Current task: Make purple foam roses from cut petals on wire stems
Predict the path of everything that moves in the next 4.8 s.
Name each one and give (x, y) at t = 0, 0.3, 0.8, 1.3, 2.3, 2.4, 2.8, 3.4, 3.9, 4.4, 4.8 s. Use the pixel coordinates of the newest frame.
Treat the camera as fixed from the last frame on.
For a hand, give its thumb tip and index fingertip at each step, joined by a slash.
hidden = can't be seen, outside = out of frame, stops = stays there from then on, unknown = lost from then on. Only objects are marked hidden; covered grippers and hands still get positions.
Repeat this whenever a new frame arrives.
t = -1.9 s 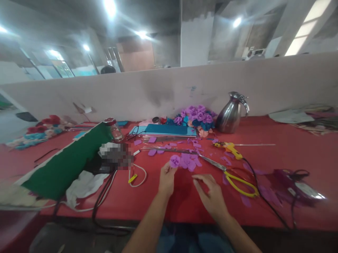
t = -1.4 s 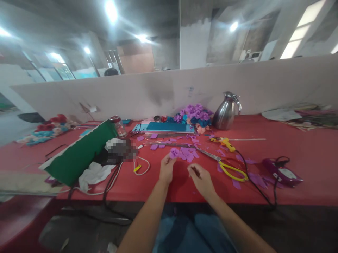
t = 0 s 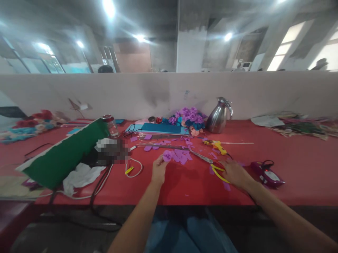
purple foam rose on wire stem: (167, 156) (168, 153) (169, 156) (175, 153) (178, 156) (177, 156) (176, 156) (174, 155) (172, 153) (167, 148) (166, 140)
yellow-handled scissors: (213, 164) (213, 165) (208, 157) (205, 162) (198, 176) (198, 176) (198, 177) (199, 178) (198, 179) (201, 165) (203, 159)
left hand: (171, 158)/(170, 154) (171, 157)/(171, 154) (171, 159)/(171, 154) (177, 155)/(176, 151) (181, 158)/(180, 153) (181, 158)/(180, 153) (179, 159)/(178, 154) (177, 158)/(178, 155) (176, 156)/(176, 155) (171, 149)/(171, 147) (167, 144)/(168, 143)
right hand: (224, 169)/(217, 162) (223, 171)/(214, 160) (211, 160)/(210, 152) unknown

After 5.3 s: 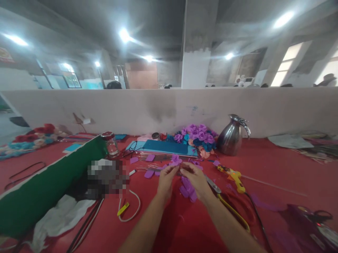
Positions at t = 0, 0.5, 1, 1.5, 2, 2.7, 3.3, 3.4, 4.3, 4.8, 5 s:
purple foam rose on wire stem: (176, 161) (181, 168) (181, 167) (179, 164) (178, 167) (181, 173) (179, 168) (178, 167) (182, 170) stops
left hand: (180, 168)/(180, 166) (181, 171)/(182, 169) (183, 173)/(183, 171) (182, 172)/(181, 171) (181, 174)/(178, 174) (182, 174)/(184, 174) (181, 171)/(180, 173) (179, 172)/(177, 172) (184, 175)/(184, 178) (180, 173)/(182, 175) (178, 174)/(181, 174)
right hand: (180, 169)/(180, 164) (186, 172)/(185, 170) (184, 172)/(185, 171) (182, 171)/(181, 173) (180, 174)/(181, 176) (189, 168)/(189, 171) (187, 169)/(188, 174) (188, 168)/(189, 171) (188, 167)/(189, 171) (185, 171)/(186, 174) (185, 172)/(186, 174)

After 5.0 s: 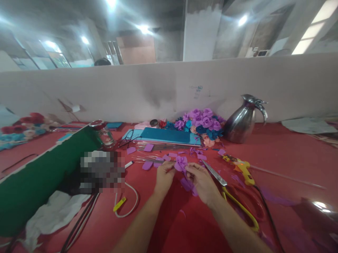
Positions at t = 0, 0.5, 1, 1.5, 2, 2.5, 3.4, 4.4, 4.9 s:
left hand: (178, 168)/(182, 168) (177, 170)/(181, 171) (177, 167)/(181, 168) (182, 168)/(183, 168) (182, 169)/(183, 173) (182, 169)/(184, 168) (187, 170)/(188, 169) stops
right hand: (185, 167)/(187, 169) (185, 168)/(187, 169) (183, 170)/(185, 170) (182, 169)/(185, 176) (178, 173)/(179, 182) (187, 165)/(188, 168) (192, 162)/(192, 164) (191, 164)/(192, 169) (194, 162)/(193, 166)

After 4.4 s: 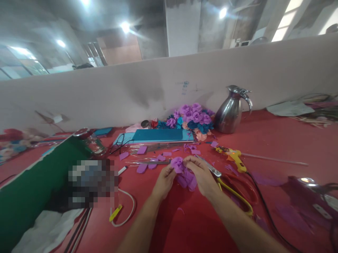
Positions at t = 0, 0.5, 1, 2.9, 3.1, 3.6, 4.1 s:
left hand: (181, 169)/(184, 167) (180, 168)/(184, 167) (182, 171)/(186, 172) (174, 167)/(175, 166) (174, 166)/(175, 166) stops
right hand: (183, 162)/(185, 167) (185, 160)/(185, 164) (184, 161)/(186, 166) (179, 165)/(180, 168) (177, 166)/(178, 168) (176, 169)/(178, 170) (179, 167)/(179, 167)

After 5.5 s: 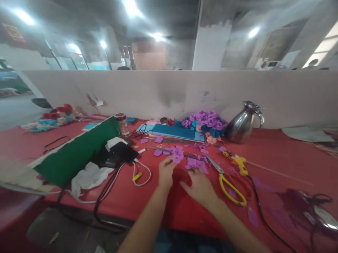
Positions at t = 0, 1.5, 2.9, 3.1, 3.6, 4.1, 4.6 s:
purple foam rose on wire stem: (177, 155) (192, 167) (190, 169) (187, 167) (187, 168) (182, 162) (172, 152)
left hand: (179, 161)/(178, 158) (193, 176)/(192, 171) (189, 172)/(187, 171) (188, 171)/(186, 170) (190, 172)/(188, 169) (187, 169)/(183, 166) (181, 160)/(177, 159)
right hand: (184, 180)/(184, 170) (191, 177)/(188, 176) (190, 178)/(189, 179) (190, 179)/(188, 179) (194, 176)/(192, 179) (192, 188)/(190, 182) (200, 184)/(196, 190)

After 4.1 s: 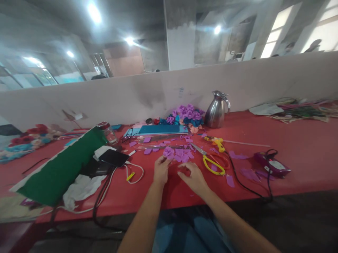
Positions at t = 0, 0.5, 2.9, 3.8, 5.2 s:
purple foam rose on wire stem: (168, 153) (157, 146) (180, 163) (194, 171) (191, 170)
left hand: (173, 158)/(170, 157) (166, 151)/(163, 152) (180, 168)/(177, 164) (187, 174)/(191, 175) (184, 171)/(188, 172)
right hand: (180, 172)/(178, 168) (187, 167)/(184, 173) (257, 203)/(249, 191) (203, 168)/(201, 168) (198, 168)/(195, 172)

